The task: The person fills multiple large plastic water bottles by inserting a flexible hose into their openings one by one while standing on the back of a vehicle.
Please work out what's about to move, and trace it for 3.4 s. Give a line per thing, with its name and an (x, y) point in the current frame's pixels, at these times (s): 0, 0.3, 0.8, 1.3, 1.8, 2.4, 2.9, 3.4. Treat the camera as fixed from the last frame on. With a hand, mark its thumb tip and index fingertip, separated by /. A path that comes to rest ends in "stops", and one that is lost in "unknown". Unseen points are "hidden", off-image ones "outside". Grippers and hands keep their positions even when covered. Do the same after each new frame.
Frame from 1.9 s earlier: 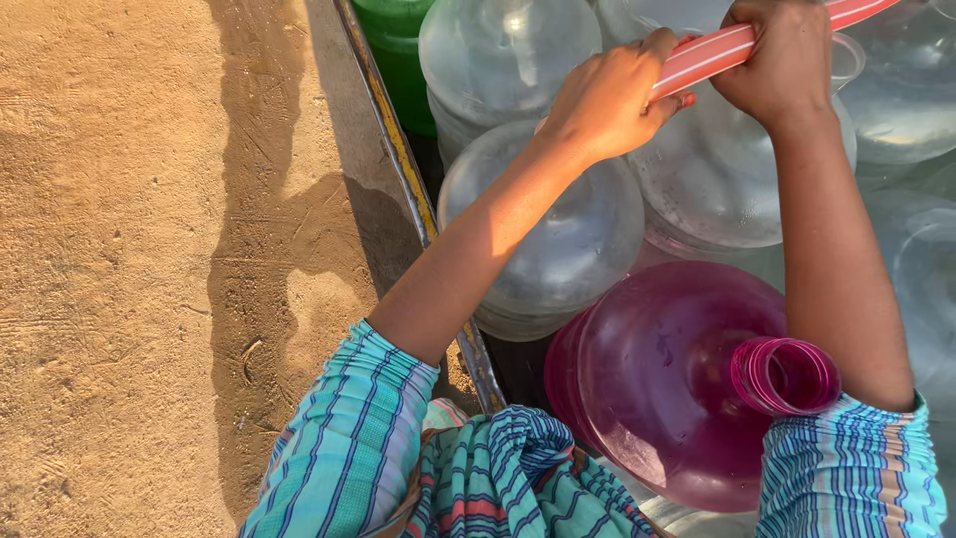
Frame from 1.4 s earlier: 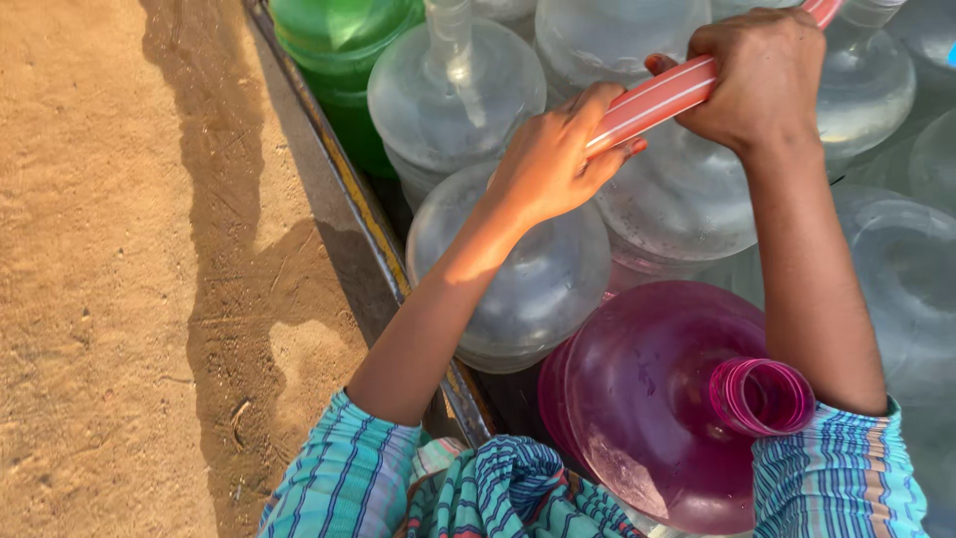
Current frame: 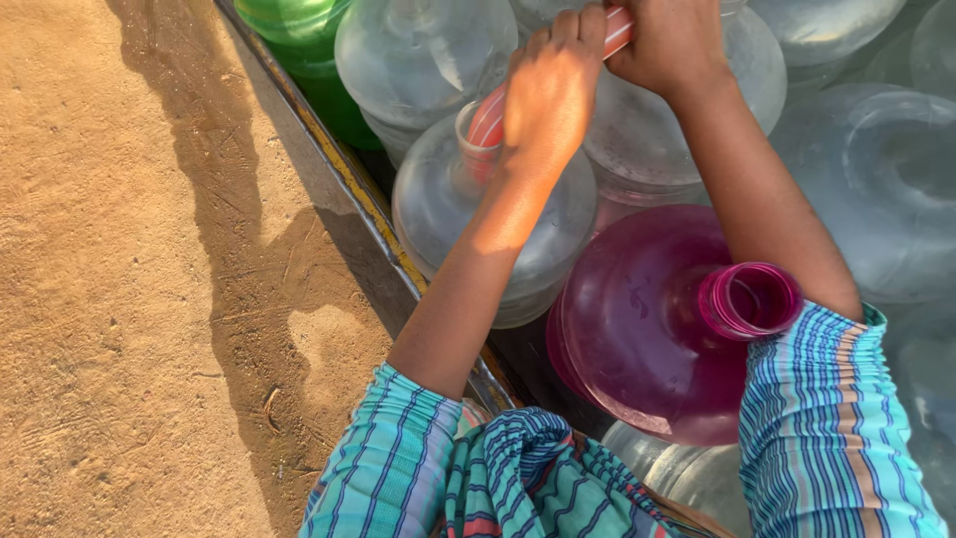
left hand: (574, 57)/(585, 23) (567, 64)/(579, 27) (572, 63)/(587, 26) (581, 61)/(590, 28) (580, 75)/(590, 35) (583, 63)/(593, 29) (582, 51)/(587, 22) (581, 49)/(588, 22)
right hand: (613, 39)/(619, 19) (610, 36)/(612, 19) (623, 27)/(624, 20) (624, 31)/(628, 24) (619, 40)/(627, 34) (627, 29)/(638, 31) (622, 21)/(641, 30) (629, 25)/(638, 23)

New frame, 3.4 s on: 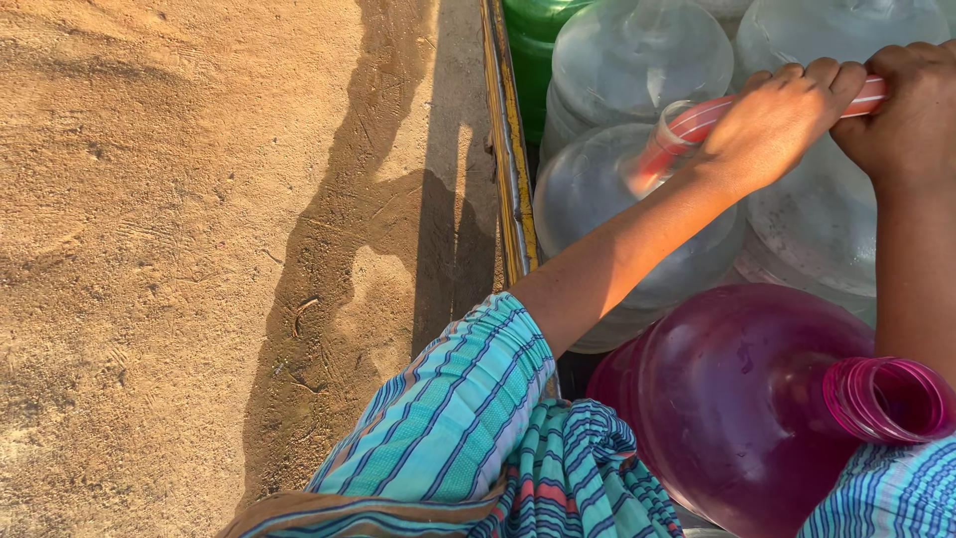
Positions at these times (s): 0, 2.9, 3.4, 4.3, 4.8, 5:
red hose with white stripes: (865, 96) outside outside outside outside outside
left hand: (806, 103)/(830, 77) outside outside outside outside outside
right hand: (863, 106)/(875, 107) outside outside outside outside outside

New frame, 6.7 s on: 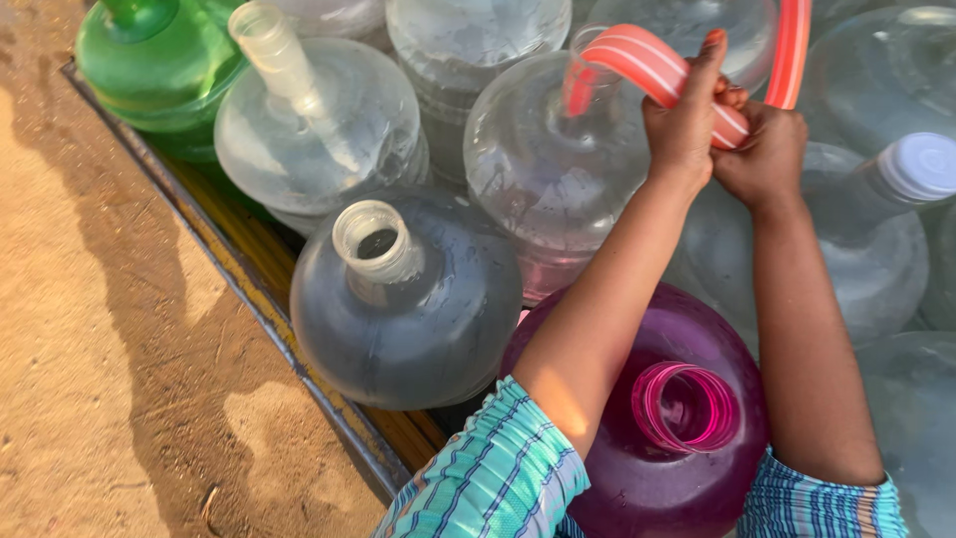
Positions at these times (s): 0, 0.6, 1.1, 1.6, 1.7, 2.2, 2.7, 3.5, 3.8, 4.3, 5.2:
left hand: (716, 40)/(709, 79) (714, 52)/(711, 88) (708, 57)/(704, 93) (716, 52)/(706, 96) (719, 52)/(708, 94) (723, 50)/(710, 89) (714, 66)/(706, 94) (726, 43)/(711, 88) (727, 41)/(708, 86) (727, 43)/(709, 85) (730, 48)/(711, 89)
right hand: (700, 136)/(718, 119) (703, 143)/(716, 139) (707, 146)/(715, 134) (703, 142)/(716, 131) (704, 143)/(716, 129) (707, 141)/(720, 129) stops

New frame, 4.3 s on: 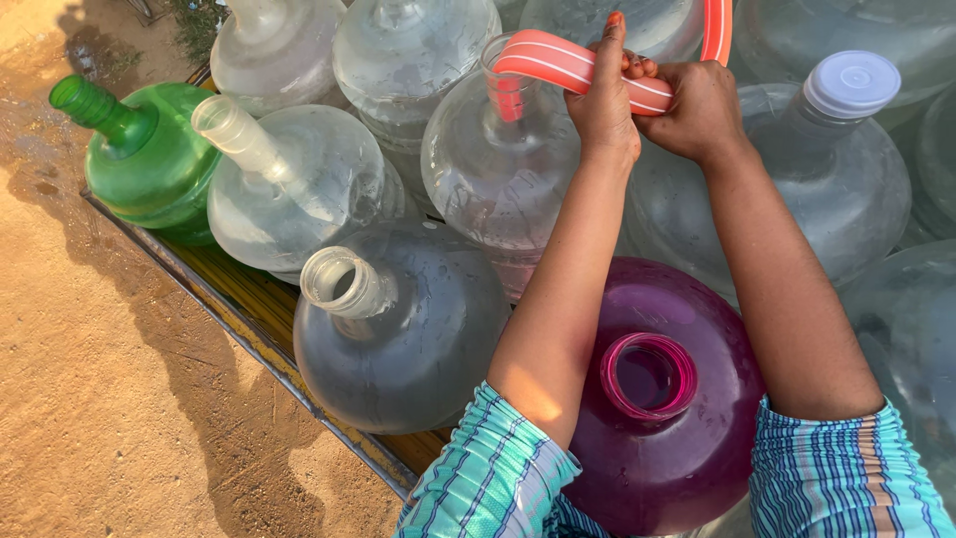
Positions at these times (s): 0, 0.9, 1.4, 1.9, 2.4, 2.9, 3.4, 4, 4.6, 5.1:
left hand: (616, 18)/(613, 61) (620, 22)/(617, 63) (619, 25)/(615, 64) (618, 30)/(616, 65) (621, 36)/(619, 65) (622, 29)/(619, 65) (621, 32)/(619, 66) stops

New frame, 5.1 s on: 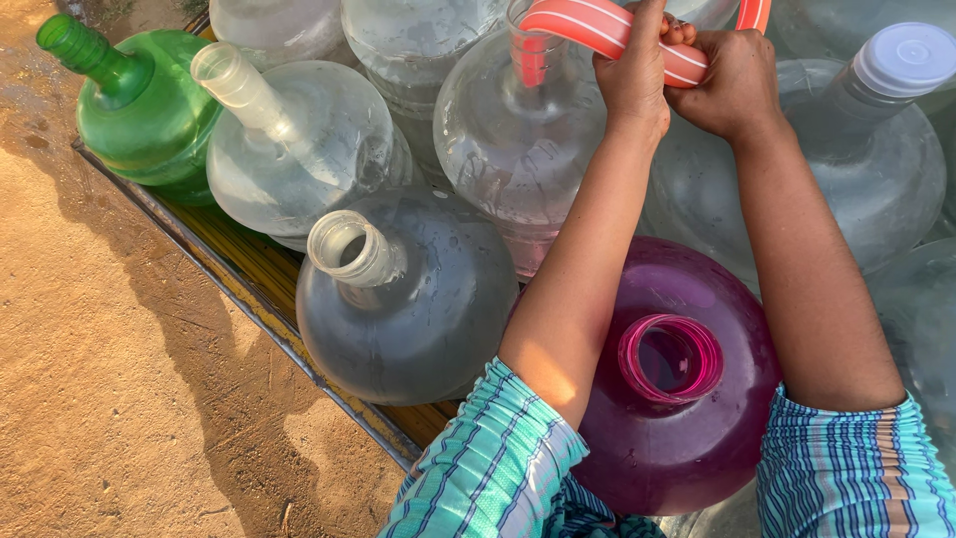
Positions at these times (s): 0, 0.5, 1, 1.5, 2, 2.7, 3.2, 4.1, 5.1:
left hand: outside/(656, 25) outside/(656, 26) outside/(667, 12) outside/(662, 38) (660, 14)/(666, 39) (662, 16)/(668, 46) (662, 22)/(664, 42) (656, 5)/(660, 37) outside/(658, 42)

